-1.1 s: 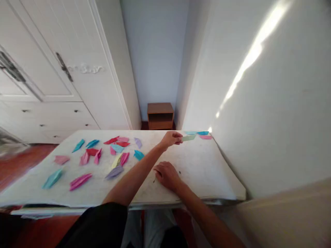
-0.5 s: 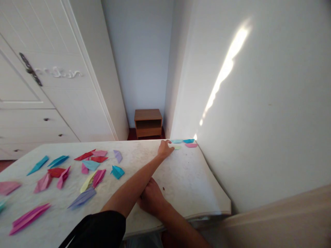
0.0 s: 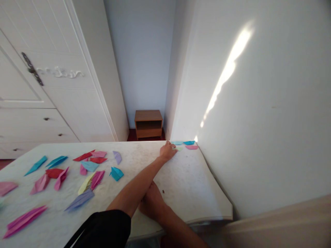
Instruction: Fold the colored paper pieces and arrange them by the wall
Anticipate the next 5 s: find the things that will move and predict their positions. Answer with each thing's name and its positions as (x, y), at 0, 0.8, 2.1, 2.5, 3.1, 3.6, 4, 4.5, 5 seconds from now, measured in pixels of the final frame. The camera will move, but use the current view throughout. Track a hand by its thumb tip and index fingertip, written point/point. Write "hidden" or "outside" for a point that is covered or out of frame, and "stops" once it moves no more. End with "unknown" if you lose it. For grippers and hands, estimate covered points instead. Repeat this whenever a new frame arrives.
lavender folded paper boat: (117, 157) (117, 157) (117, 157) (117, 157) (117, 157) (115, 158) (119, 157) (92, 192) (89, 205)
left hand: (176, 150)/(175, 148) (178, 149)/(177, 146) (160, 152)/(163, 151) (130, 179)/(134, 181) (95, 203)/(102, 204) (91, 204)/(98, 206) (90, 204)/(98, 205) (84, 199)/(93, 189) (85, 201)/(93, 201)
right hand: (138, 196)/(131, 193) (136, 193)/(131, 187) (138, 197)/(136, 204) (137, 193)/(133, 194) (126, 172)/(127, 166) (118, 161)/(117, 161) (123, 157)/(119, 156) (96, 190)/(99, 183) (102, 202)/(107, 192)

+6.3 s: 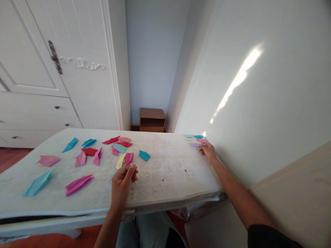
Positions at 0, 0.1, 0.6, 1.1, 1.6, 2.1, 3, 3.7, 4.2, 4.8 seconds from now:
lavender folded paper boat: (195, 145) (198, 145) (203, 143) (200, 144) (201, 144) (203, 144) stops
yellow folded paper boat: (121, 161) (121, 161) (121, 161) (121, 161) (121, 161) (121, 161) (121, 161) (122, 159) (112, 152) (133, 158)
left hand: (135, 166)/(136, 172) (135, 166)/(136, 171) (135, 168)/(137, 172) (135, 169)/(136, 173) (135, 170)/(136, 173) (135, 169)/(137, 174) (115, 170)/(113, 167) (122, 162)/(120, 162) (114, 158)/(110, 156) (129, 155)/(133, 164)
right hand: (199, 144)/(200, 143) (202, 144)/(202, 143) (209, 145)/(209, 142) (200, 146)/(199, 145) (200, 146)/(201, 143) (181, 151)/(179, 150) (156, 185)/(155, 188) stops

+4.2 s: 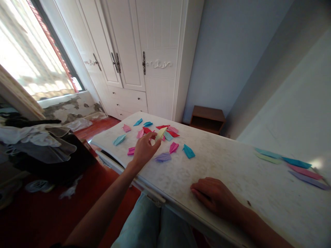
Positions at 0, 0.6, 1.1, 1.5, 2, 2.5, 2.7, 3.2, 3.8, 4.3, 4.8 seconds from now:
yellow folded paper boat: (160, 134) (177, 146) (211, 153) (255, 156) (267, 163) (273, 164) (276, 165) (277, 165) (279, 165) stops
left hand: (161, 140)/(158, 137) (174, 141)/(176, 152) (210, 153)/(202, 156) (247, 154)/(247, 153) (260, 160)/(256, 158) (269, 165)/(264, 161) (271, 164)/(267, 162) (273, 166)/(270, 159) (278, 165)/(271, 161) (279, 165)/(272, 162) (276, 165)/(270, 163)
right hand: (194, 191)/(192, 194) (195, 191)/(193, 194) (194, 189)/(195, 193) (193, 188)/(193, 190) (192, 187)/(192, 186) (191, 186)/(187, 181) (191, 187)/(186, 182) (191, 187)/(187, 184) stops

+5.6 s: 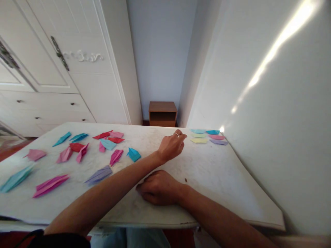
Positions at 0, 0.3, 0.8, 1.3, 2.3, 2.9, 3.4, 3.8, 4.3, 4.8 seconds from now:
red folded paper boat: (115, 140) (115, 140) (115, 140) (115, 140) (103, 146) (111, 167) (121, 176) (122, 176) (123, 170) (164, 133)
left hand: (181, 141)/(186, 137) (152, 161)/(159, 159) (122, 181)/(130, 177) (115, 180)/(123, 175) (114, 180)/(121, 175) (97, 171)/(100, 161) (115, 177)/(117, 176) (112, 176)/(115, 170) (108, 174)/(112, 169) (110, 175)/(114, 170)
right hand: (143, 195)/(145, 197) (149, 182)/(150, 188) (145, 175)/(143, 175) (112, 146)/(111, 144) (106, 144)/(112, 144) (117, 167)/(123, 164) (124, 179)/(126, 178) (123, 179)/(129, 175) (125, 171)/(131, 163) (169, 134)/(171, 131)

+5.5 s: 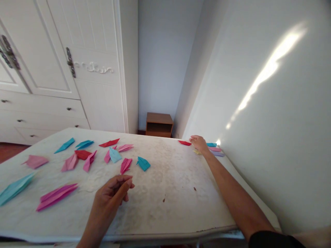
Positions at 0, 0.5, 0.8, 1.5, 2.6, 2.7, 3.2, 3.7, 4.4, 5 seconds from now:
magenta folded paper boat: (89, 161) (89, 161) (89, 161) (89, 161) (89, 161) (89, 161) (96, 161) (97, 161) (109, 163) (175, 154)
left hand: (132, 181)/(131, 179) (131, 183)/(129, 179) (131, 183)/(129, 179) (130, 183)/(128, 178) (82, 171)/(86, 168) (79, 165)/(83, 161) (80, 172)/(85, 171) (82, 169)/(83, 171) (91, 164)/(95, 166) (168, 149)/(164, 156)
right hand: (192, 139)/(190, 137) (178, 145)/(182, 144) (174, 145)/(180, 144) (175, 145)/(180, 142) (142, 192)/(154, 196) (142, 192)/(154, 196) (142, 192)/(154, 196) (142, 192)/(153, 196) (141, 191)/(153, 195) (141, 189)/(149, 192)

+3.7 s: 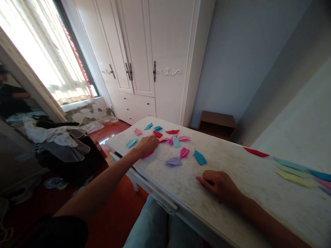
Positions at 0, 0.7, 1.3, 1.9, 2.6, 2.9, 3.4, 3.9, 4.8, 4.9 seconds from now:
magenta folded paper boat: (164, 141) (176, 144) (245, 159) (255, 158) (261, 159) (261, 157) (257, 158) stops
left hand: (157, 143)/(157, 145) (168, 140)/(168, 143) (237, 151)/(229, 155) (248, 153)/(247, 154) (259, 158)/(258, 157) (260, 158)/(258, 155) (257, 152)/(259, 147) (202, 170)/(206, 171) (181, 167)/(183, 167) (181, 167)/(183, 167)
right hand: (198, 178)/(207, 188) (197, 177)/(207, 188) (196, 176)/(203, 183) (195, 177)/(198, 178) (194, 176)/(194, 166) (194, 176)/(193, 165) (197, 180)/(197, 180) (200, 173)/(207, 182) (173, 144)/(173, 139) (170, 146)/(170, 139)

